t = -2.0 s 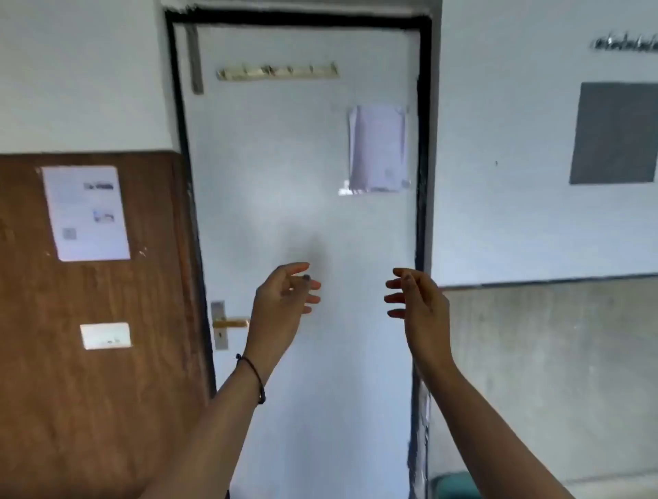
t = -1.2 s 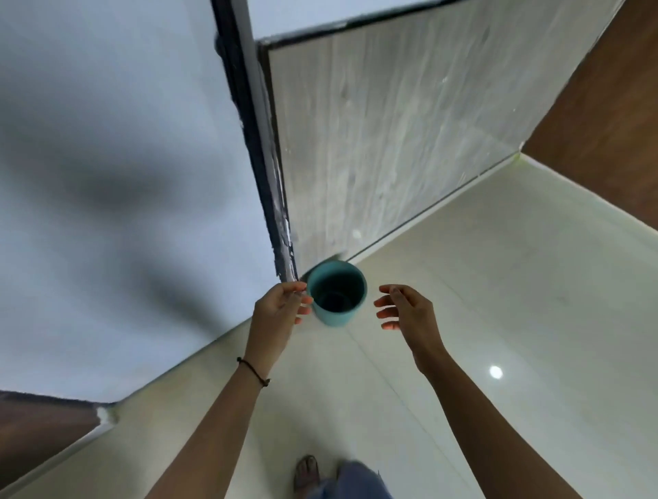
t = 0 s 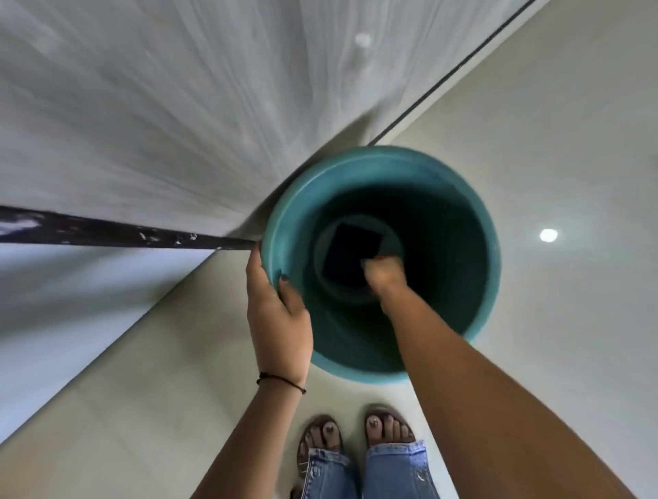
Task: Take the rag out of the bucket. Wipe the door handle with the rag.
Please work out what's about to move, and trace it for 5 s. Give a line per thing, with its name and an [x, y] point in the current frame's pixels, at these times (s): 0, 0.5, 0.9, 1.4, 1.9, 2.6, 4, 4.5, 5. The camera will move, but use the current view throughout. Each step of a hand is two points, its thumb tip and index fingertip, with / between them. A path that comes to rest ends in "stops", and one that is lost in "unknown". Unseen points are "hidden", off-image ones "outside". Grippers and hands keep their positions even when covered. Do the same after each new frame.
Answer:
dark blue rag: [351, 254] [345, 253] [381, 296] hidden hidden hidden hidden hidden hidden
left hand: [280, 278]/[258, 242] [276, 281]/[255, 243] [272, 292]/[240, 255] unknown
right hand: [365, 264]/[369, 265] [346, 247]/[360, 252] [377, 306]/[382, 303] unknown

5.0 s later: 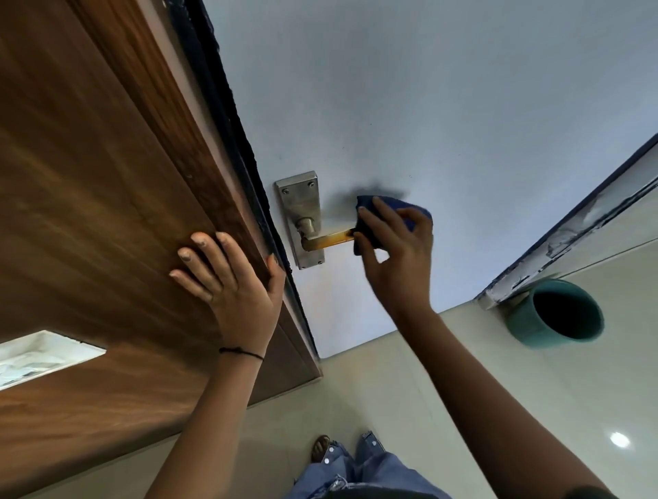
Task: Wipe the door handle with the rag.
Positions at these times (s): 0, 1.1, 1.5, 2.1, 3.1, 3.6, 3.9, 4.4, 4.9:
dark blue rag: [391, 220] [341, 252] [361, 243] [304, 254] [325, 262] [315, 263] [327, 255] [308, 252] [375, 224]
left hand: [266, 251]/[214, 229] [269, 253]/[213, 229] [267, 256]/[215, 226] [259, 267]/[207, 232] [266, 265]/[220, 232] stops
right hand: [359, 236]/[364, 214] [362, 240]/[360, 230] [380, 232]/[375, 226] [311, 251]/[295, 238] [324, 257]/[344, 228] [315, 264]/[317, 233] [326, 254]/[331, 223] [303, 256]/[298, 235] [370, 231]/[366, 203]

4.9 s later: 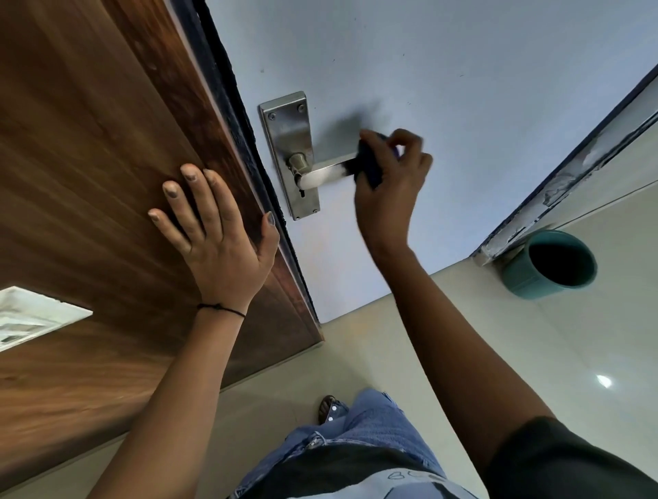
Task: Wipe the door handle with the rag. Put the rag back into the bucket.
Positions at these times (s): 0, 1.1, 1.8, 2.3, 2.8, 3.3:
dark blue rag: [374, 158] [302, 209] [550, 239] outside outside [554, 262]
left hand: [263, 207]/[203, 170] [260, 207]/[202, 169] [502, 209]/[493, 147] outside outside [551, 262]/[540, 259]
right hand: [369, 167]/[364, 135] [315, 205]/[315, 182] [608, 222]/[570, 218] outside outside [561, 269]/[560, 268]

